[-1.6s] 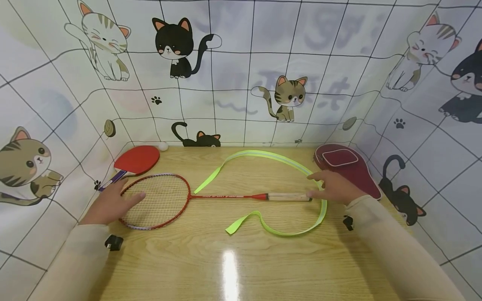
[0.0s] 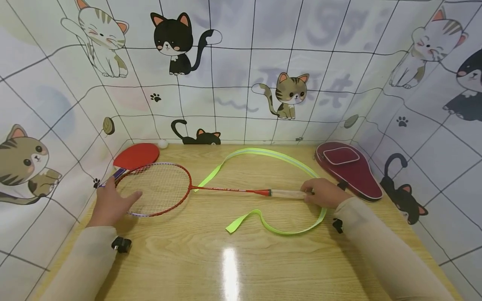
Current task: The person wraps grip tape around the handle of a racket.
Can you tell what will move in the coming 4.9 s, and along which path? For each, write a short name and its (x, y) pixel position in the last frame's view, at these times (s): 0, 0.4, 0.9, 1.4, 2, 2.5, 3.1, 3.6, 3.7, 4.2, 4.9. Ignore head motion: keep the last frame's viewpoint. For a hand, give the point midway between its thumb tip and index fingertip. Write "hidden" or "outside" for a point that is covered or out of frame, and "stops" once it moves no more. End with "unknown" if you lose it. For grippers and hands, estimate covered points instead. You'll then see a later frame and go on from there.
red badminton racket: (211, 189) (210, 182) (210, 180) (211, 169) (205, 166) (201, 164) (201, 161) (202, 158) (201, 158) (193, 155) (180, 158)
left hand: (128, 183) (123, 175) (120, 170) (120, 170) (126, 169) (123, 162) (132, 161) (171, 166) (183, 165) (211, 166) (224, 175)
right hand: (305, 196) (307, 196) (299, 194) (300, 191) (293, 195) (283, 197) (280, 197) (279, 196) (278, 196) (272, 197) (262, 202)

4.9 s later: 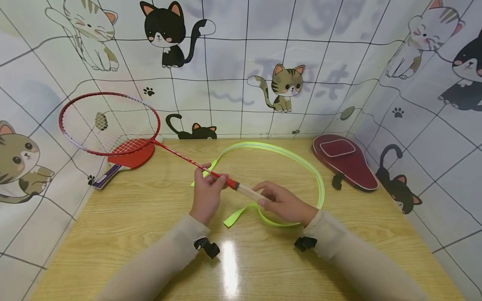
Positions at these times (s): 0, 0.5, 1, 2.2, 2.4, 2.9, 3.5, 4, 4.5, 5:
left hand: (221, 170) (216, 173) (214, 179) (217, 182) (217, 182) (216, 181) (219, 177) stops
right hand: (259, 196) (253, 200) (248, 208) (247, 204) (247, 197) (253, 177) (254, 172) (244, 176) (237, 184) (234, 189)

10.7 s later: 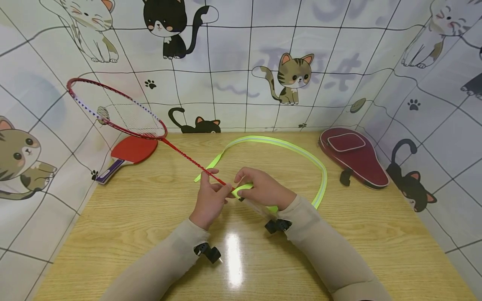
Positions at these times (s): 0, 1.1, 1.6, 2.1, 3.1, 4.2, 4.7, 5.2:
red badminton racket: (182, 153) (179, 156) (179, 155) (179, 155) (176, 161) (176, 162) (177, 161) (180, 156)

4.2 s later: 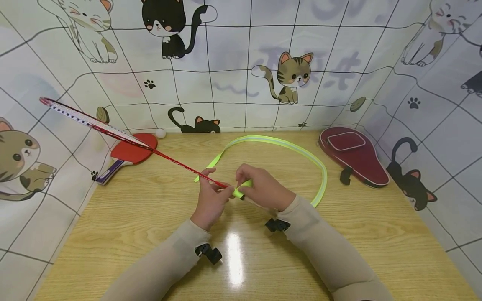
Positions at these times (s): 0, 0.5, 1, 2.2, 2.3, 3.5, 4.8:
red badminton racket: (175, 162) (177, 161) (180, 156) (182, 152) stops

